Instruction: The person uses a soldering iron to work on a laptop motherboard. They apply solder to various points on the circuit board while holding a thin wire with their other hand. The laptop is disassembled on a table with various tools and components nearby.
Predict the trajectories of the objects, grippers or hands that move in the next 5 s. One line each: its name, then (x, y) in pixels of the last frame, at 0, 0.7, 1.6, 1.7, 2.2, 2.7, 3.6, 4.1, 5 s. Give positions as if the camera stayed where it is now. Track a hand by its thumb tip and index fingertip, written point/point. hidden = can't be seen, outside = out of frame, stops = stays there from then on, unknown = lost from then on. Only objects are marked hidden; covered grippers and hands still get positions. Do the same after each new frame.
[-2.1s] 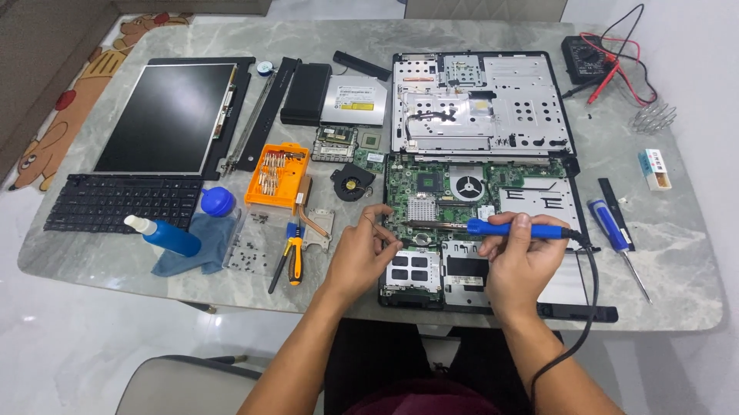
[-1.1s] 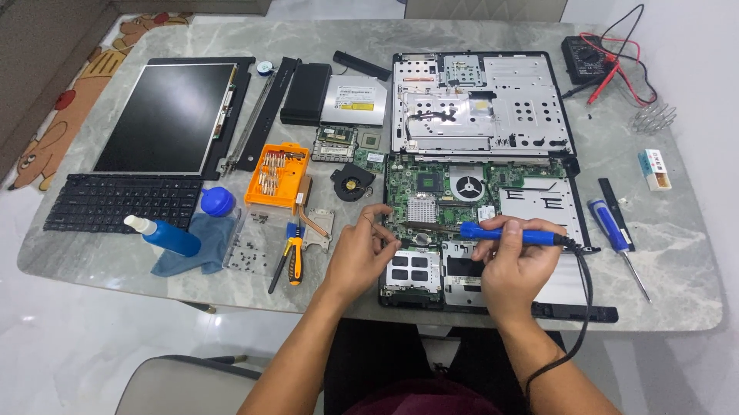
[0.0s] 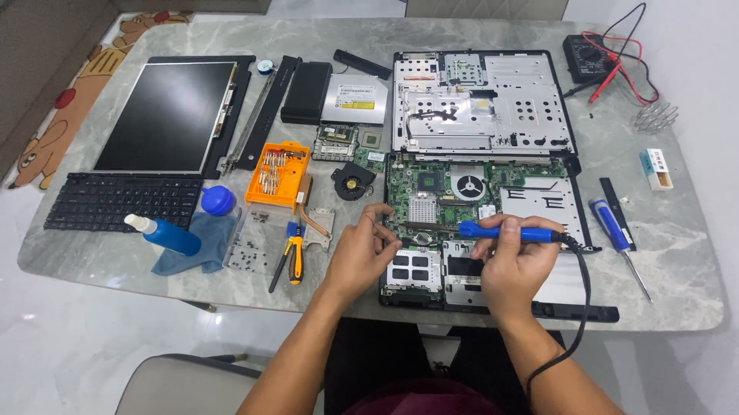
blue soldering iron: (491, 232) (486, 235) (477, 244) (478, 245) (478, 245) (477, 248) (521, 229) (480, 259) (470, 267)
left hand: (396, 248)/(390, 214) (397, 247)/(391, 213) (401, 214)/(396, 186) (403, 210)/(400, 183) (402, 205)/(401, 177) (403, 202)/(403, 192) (365, 211)/(358, 210) (373, 216)/(372, 215) (378, 217)/(375, 215)
right hand: (513, 217)/(518, 219) (505, 220)/(510, 223) (494, 233)/(505, 242) (494, 233)/(504, 241) (492, 235)/(504, 243) (494, 235)/(504, 243) (567, 226)/(572, 231) (497, 263)/(513, 263) (482, 275)/(489, 273)

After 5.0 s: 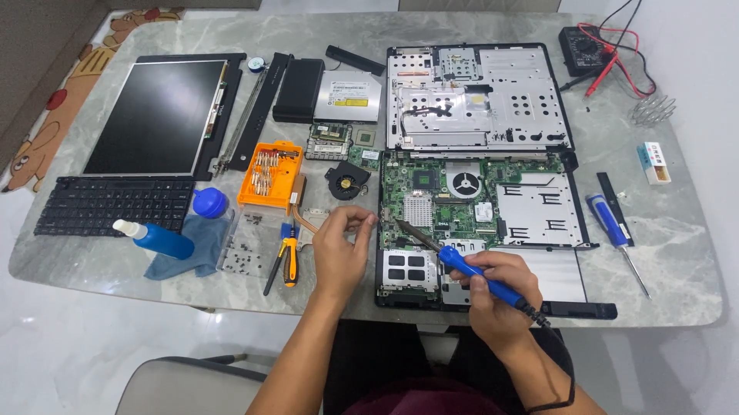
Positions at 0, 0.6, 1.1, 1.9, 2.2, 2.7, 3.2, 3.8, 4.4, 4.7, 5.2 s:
thin solder wire: (371, 219) (371, 219) (376, 218) (379, 218) (381, 218) (387, 221) (390, 221) (381, 220) stops
left hand: (372, 218)/(369, 216) (371, 217)/(370, 217) (373, 215)/(373, 215) (374, 215)/(375, 214) (381, 216)/(381, 217) (388, 223)/(388, 221) (390, 221)/(391, 219) (379, 216)/(380, 217) stops
right hand: (478, 276)/(486, 274) (480, 278)/(488, 273) (475, 279)/(482, 276) (470, 283)/(480, 279) (468, 284)/(479, 280) (467, 284)/(478, 282) (467, 285)/(478, 282) (472, 281)/(484, 279) stops

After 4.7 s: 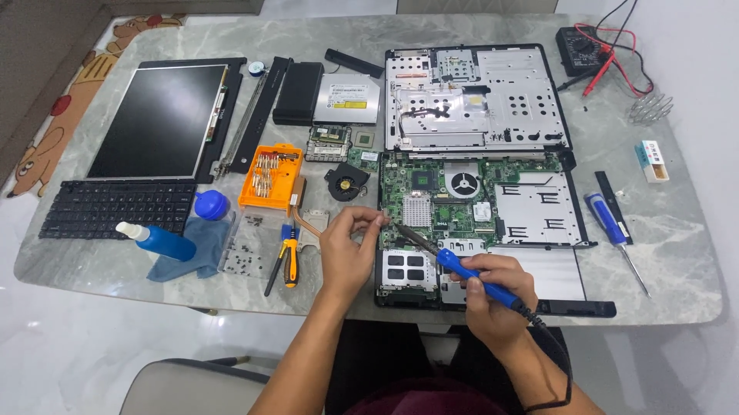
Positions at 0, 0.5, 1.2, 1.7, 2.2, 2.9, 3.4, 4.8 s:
blue soldering iron: (463, 269) (462, 269) (456, 260) (462, 242) (469, 233) (476, 228) (467, 235) (458, 233)
thin solder wire: (381, 220) (381, 219) (382, 219) (377, 216) (378, 218) (372, 220) (370, 226) (364, 230)
right hand: (474, 279)/(485, 276) (473, 279)/(484, 276) (465, 267)/(472, 264) (471, 235)/(479, 237) (481, 225)/(491, 228) (492, 216)/(500, 220) (477, 225)/(487, 231) (469, 223)/(477, 228)

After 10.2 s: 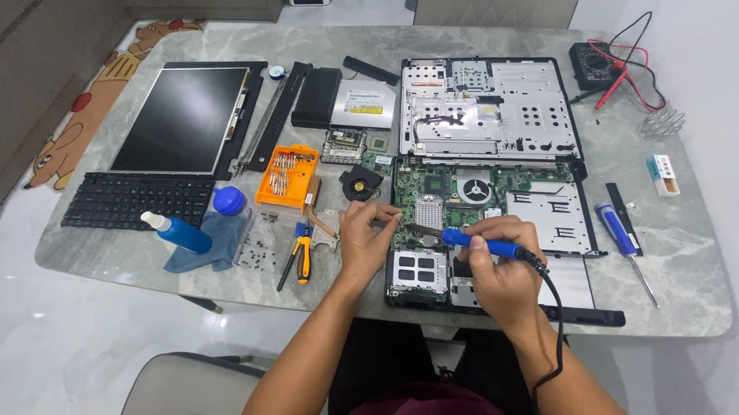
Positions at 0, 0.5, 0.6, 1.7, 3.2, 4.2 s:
blue soldering iron: (469, 241) (467, 241) (467, 241) (590, 184) (517, 148) (502, 160)
thin solder wire: (381, 229) (382, 229) (382, 229) (400, 159) (386, 161) (415, 162)
left hand: (401, 215)/(393, 224) (401, 216)/(394, 224) (401, 216)/(394, 224) (410, 152)/(404, 148) (410, 144)/(409, 146) (424, 158)/(419, 160)
right hand: (477, 233)/(485, 237) (476, 233)/(484, 238) (476, 233)/(484, 238) (614, 173)/(636, 177) (531, 141)/(557, 138) (505, 151)/(527, 162)

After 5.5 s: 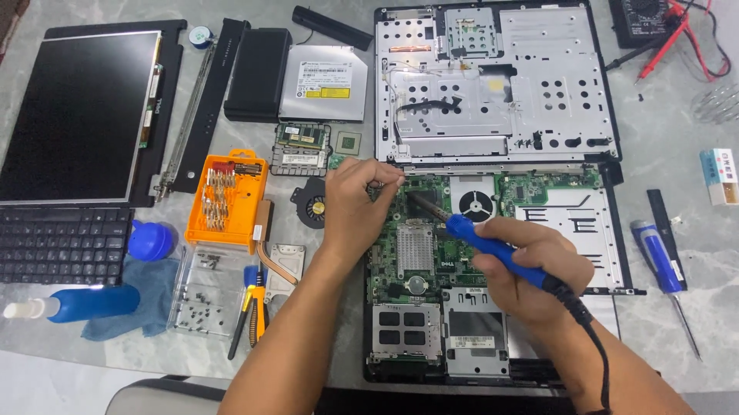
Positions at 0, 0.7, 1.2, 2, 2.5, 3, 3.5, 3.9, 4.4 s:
blue soldering iron: (487, 247) (485, 245) (484, 245) (484, 244) (540, 241) (562, 345) (577, 411) outside (657, 405)
laptop base with green motherboard: (498, 270) (498, 270) (498, 270) (498, 270) (498, 270) (494, 268) (489, 283) (493, 306) (490, 329)
left hand: (400, 178)/(397, 184) (400, 177)/(396, 182) (401, 180)/(397, 184) (403, 181)/(396, 187) (384, 173)/(381, 177) (373, 179)/(371, 186) (346, 211)/(349, 214) (345, 255)/(346, 262) (335, 326)/(341, 333)
right hand: (471, 259)/(509, 250) (470, 260)/(506, 254) (471, 257)/(506, 250) (480, 264)/(520, 260) (567, 261)/(607, 252) (555, 371)/(556, 376) (544, 414)/outside outside outside

